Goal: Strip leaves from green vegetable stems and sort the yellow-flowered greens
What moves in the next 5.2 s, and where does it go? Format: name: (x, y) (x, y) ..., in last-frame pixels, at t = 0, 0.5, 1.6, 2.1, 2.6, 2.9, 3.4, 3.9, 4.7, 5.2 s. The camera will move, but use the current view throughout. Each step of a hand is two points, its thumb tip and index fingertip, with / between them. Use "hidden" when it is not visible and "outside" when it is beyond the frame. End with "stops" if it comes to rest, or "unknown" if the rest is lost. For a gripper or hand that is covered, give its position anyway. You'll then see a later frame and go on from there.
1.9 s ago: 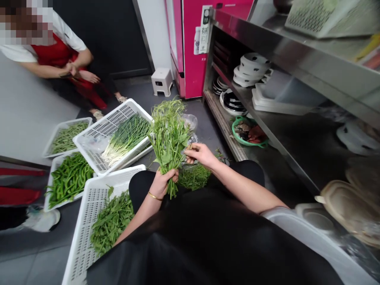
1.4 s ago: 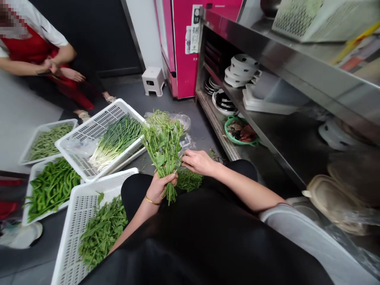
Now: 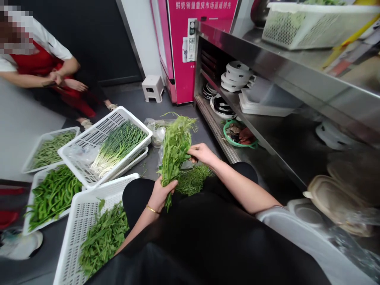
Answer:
bunch of leafy green stems: (174, 155) (173, 159) (173, 163) (170, 162) (179, 158) (175, 160) (174, 157) (174, 160) (162, 157) (173, 155)
left hand: (177, 180)/(173, 181) (180, 179)/(179, 182) (178, 182)/(179, 181) (178, 182)/(173, 182) (183, 181)/(177, 178) (178, 180)/(178, 177) (179, 177)/(177, 172) (179, 177)/(180, 180) (178, 176)/(181, 177) (180, 173)/(181, 175)
right hand: (185, 152)/(190, 157) (184, 165)/(186, 165) (191, 156)/(189, 162) (210, 146)/(209, 151) (188, 152)/(192, 153) (191, 155)/(191, 159) (179, 165)/(180, 166) (203, 152)/(204, 153) (183, 157)/(188, 156) (205, 145)/(206, 145)

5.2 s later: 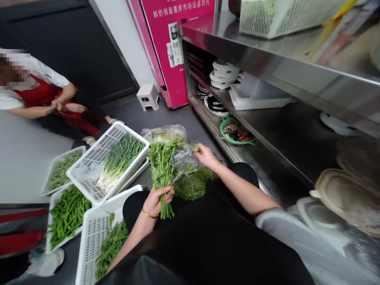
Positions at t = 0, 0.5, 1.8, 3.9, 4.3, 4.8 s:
bunch of leafy green stems: (162, 170) (145, 170) (164, 164) (151, 163) (158, 163) (150, 168)
left hand: (171, 188)/(172, 190) (156, 186)/(159, 184) (174, 189)/(175, 181) (165, 178)/(163, 177) (171, 182)/(168, 180) (165, 177)/(162, 175)
right hand: (196, 154)/(197, 153) (199, 160)/(202, 163) (184, 155)/(189, 157) (190, 190)/(194, 182) (172, 176)/(174, 170) (175, 193)/(177, 192)

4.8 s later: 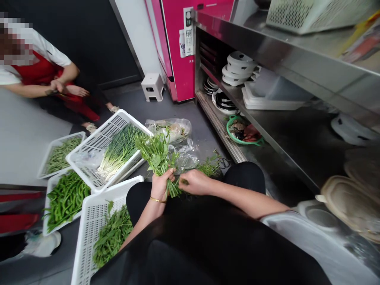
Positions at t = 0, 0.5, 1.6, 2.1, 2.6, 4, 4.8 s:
bunch of leafy green stems: (159, 158) (162, 159) (154, 158) (151, 162) (144, 161) (162, 161) (159, 159)
left hand: (175, 169)/(170, 166) (176, 176)/(173, 173) (170, 179)/(167, 178) (168, 179)/(166, 177) (154, 180)/(155, 181) (170, 175)/(172, 173) (169, 180)/(170, 174)
right hand: (184, 185)/(185, 185) (183, 147)/(183, 152) (184, 163)/(185, 159) (173, 170)/(177, 169) (77, 192)/(81, 184) (192, 180)/(194, 174) (166, 161)/(171, 161)

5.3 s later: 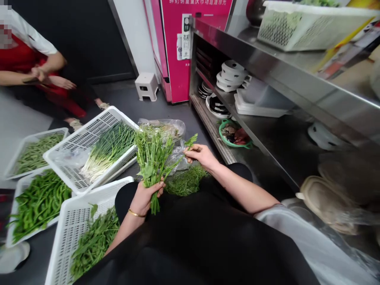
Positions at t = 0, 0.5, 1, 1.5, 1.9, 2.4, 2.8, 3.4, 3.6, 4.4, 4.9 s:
bunch of leafy green stems: (153, 162) (155, 160) (154, 168) (148, 166) (157, 163) (151, 164) (156, 165) (148, 168) (146, 167) (155, 163) (155, 161)
leafy green sprig: hidden hidden hidden hidden hidden hidden hidden (181, 165) (191, 173) (182, 173) (212, 182)
left hand: (164, 182)/(163, 180) (166, 181)/(165, 179) (161, 188)/(161, 179) (160, 181)/(155, 181) (168, 181)/(163, 182) (164, 177)/(166, 174) (167, 183)/(166, 183) (159, 182)/(159, 181) (157, 179)/(158, 175) (164, 176)/(163, 176) (166, 176)/(167, 169)
right hand: (185, 152)/(186, 153) (208, 145)/(206, 145) (192, 156)/(192, 157) (201, 155)/(201, 160) (182, 179)/(185, 181) (189, 176)/(190, 179) (192, 151)/(191, 157) (187, 165)/(190, 164) (189, 170)/(190, 170) (181, 176)/(183, 177) (197, 169)/(200, 169)

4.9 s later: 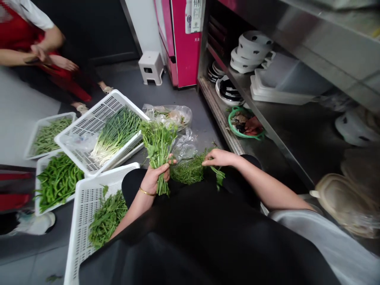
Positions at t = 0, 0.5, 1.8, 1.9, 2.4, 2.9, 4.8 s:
bunch of leafy green stems: (159, 150) (155, 156) (144, 152) (147, 153) (148, 158) (157, 158) (110, 146)
leafy green sprig: (217, 174) (193, 139) (189, 151) (191, 152) (209, 157) (187, 178) (155, 146)
left hand: (169, 166)/(171, 158) (166, 173)/(166, 167) (157, 171)/(159, 166) (158, 173)/(160, 168) (160, 177)/(161, 172) (165, 182)/(167, 178) (127, 149)/(128, 151)
right hand: (202, 160)/(206, 160) (192, 150)/(185, 150) (199, 157)/(197, 152) (187, 159)/(184, 153) (199, 142)/(204, 150) (177, 174)/(184, 174) (146, 134)/(150, 136)

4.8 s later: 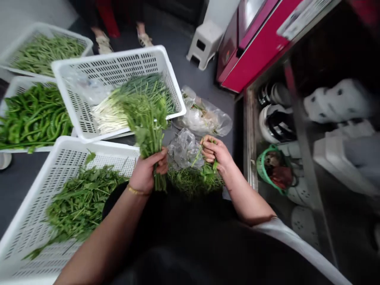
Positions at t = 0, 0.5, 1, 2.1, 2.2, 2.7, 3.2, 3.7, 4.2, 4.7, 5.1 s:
bunch of leafy green stems: (148, 135) (186, 162) (237, 199) (245, 221) (249, 229) (247, 228) (235, 209) (240, 219) (250, 217) (239, 214) (236, 225)
leafy green sprig: (208, 166) (242, 183) (293, 209) hidden hidden hidden hidden hidden hidden hidden hidden
right hand: (204, 143)/(204, 144) (172, 242)/(176, 209) (277, 228)/(260, 213) (327, 280)/(328, 280) (304, 266)/(300, 267) (274, 242)/(266, 234) outside/(360, 254) (265, 258)/(253, 240) (244, 249)/(240, 241) (281, 235)/(267, 220) (277, 238)/(269, 226)

